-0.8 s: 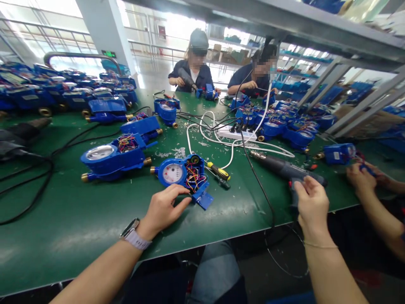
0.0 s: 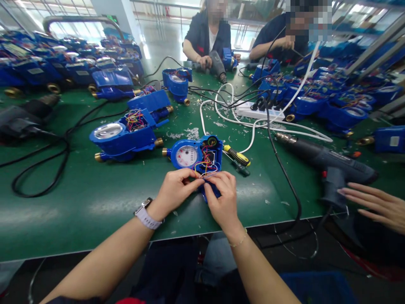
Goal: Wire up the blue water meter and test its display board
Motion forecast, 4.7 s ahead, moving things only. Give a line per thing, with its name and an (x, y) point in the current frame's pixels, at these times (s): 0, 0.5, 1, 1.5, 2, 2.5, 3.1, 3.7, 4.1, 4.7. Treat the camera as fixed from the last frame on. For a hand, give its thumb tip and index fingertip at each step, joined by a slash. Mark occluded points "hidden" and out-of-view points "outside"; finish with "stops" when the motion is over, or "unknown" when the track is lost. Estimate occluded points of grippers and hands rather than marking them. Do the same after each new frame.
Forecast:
small blue display board cover: (209, 190) (209, 188) (209, 187) (205, 185) (205, 190) (204, 190) (203, 190) stops
left hand: (203, 181)/(202, 181) (201, 178)/(203, 180) (196, 169)/(201, 181) (197, 173)/(199, 178) (199, 180)/(203, 180) (199, 180)/(203, 182) (198, 175)/(199, 182) (196, 172)/(197, 184) (196, 171)/(198, 183) (202, 180)/(200, 181)
right hand: (207, 183)/(203, 181) (202, 184)/(202, 178) (202, 183)/(208, 179) (200, 180)/(197, 174) (203, 177)/(196, 174) (202, 177)/(197, 177) (199, 177)/(198, 177) (199, 179)/(197, 181) (199, 179)/(198, 179) (203, 176)/(198, 173)

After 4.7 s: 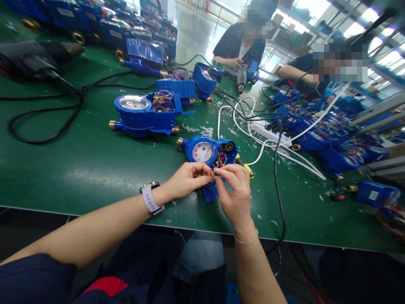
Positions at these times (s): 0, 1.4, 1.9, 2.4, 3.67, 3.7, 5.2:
right hand: (217, 175)/(213, 171) (221, 173)/(219, 175) (219, 174)/(217, 176) (221, 173)/(218, 174) (222, 178)/(220, 179) (222, 178)/(220, 179) (219, 182)/(217, 182)

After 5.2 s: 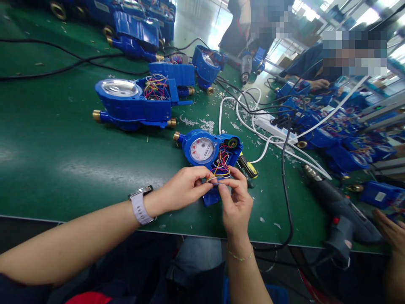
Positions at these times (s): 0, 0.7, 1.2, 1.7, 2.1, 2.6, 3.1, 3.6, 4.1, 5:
right hand: (220, 184)/(217, 184) (228, 178)/(220, 179) (236, 180)/(232, 181) (227, 182)/(225, 181) (247, 180)/(239, 182) (248, 178)/(243, 178) (226, 182)/(221, 184) (218, 184)/(213, 178) (218, 181)/(216, 184) (221, 185)/(216, 188)

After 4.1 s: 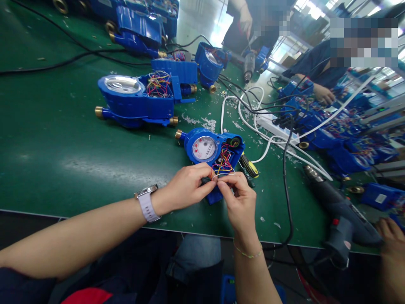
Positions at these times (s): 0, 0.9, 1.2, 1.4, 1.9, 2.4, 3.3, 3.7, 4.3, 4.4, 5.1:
small blue display board cover: (215, 194) (215, 194) (215, 194) (215, 194) (215, 194) (221, 190) (217, 195) (218, 194) (217, 191) (222, 190) (217, 192)
left hand: (214, 182)/(214, 186) (219, 184)/(216, 187) (220, 184)/(217, 187) (219, 183)/(216, 185) (220, 180)/(217, 183) (213, 181)/(215, 183) (218, 181)/(214, 181) (219, 183)/(214, 184) (213, 175)/(213, 176) (214, 186)/(216, 180) (214, 177)/(206, 188)
right hand: (220, 180)/(218, 183) (223, 184)/(219, 187) (231, 179)/(228, 182) (244, 177)/(234, 181) (227, 180)/(223, 182) (232, 187)/(230, 186) (224, 180)/(219, 182) (236, 180)/(228, 184) (219, 189)/(221, 178) (223, 192)/(226, 179) (218, 190)/(220, 178)

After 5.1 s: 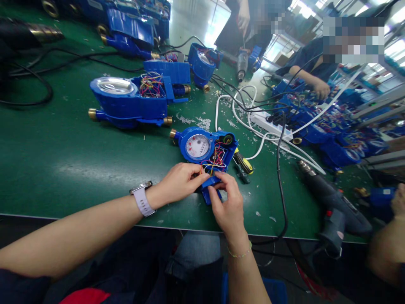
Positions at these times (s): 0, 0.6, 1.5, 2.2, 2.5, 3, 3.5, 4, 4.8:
left hand: (208, 174)/(201, 185) (209, 179)/(203, 184) (206, 166)/(205, 172) (211, 177)/(208, 180) (212, 177)/(209, 182) (212, 177)/(207, 183) (212, 182)/(208, 186) (210, 183)/(211, 185) (214, 179)/(214, 172)
right hand: (212, 186)/(214, 175) (214, 186)/(211, 178) (216, 185)/(212, 180) (217, 187)/(214, 177) (217, 188)/(214, 177) (217, 189)/(218, 178) (223, 181)/(223, 171) (224, 181)/(221, 180) (225, 180)/(222, 180)

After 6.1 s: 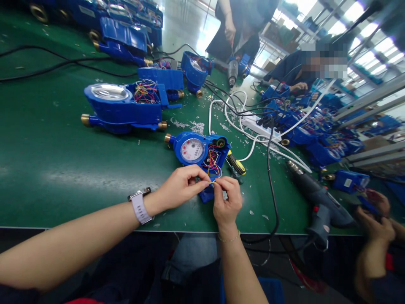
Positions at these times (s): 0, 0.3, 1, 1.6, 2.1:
right hand: (217, 184)/(214, 181) (214, 185)/(212, 181) (211, 185)/(206, 183) stops

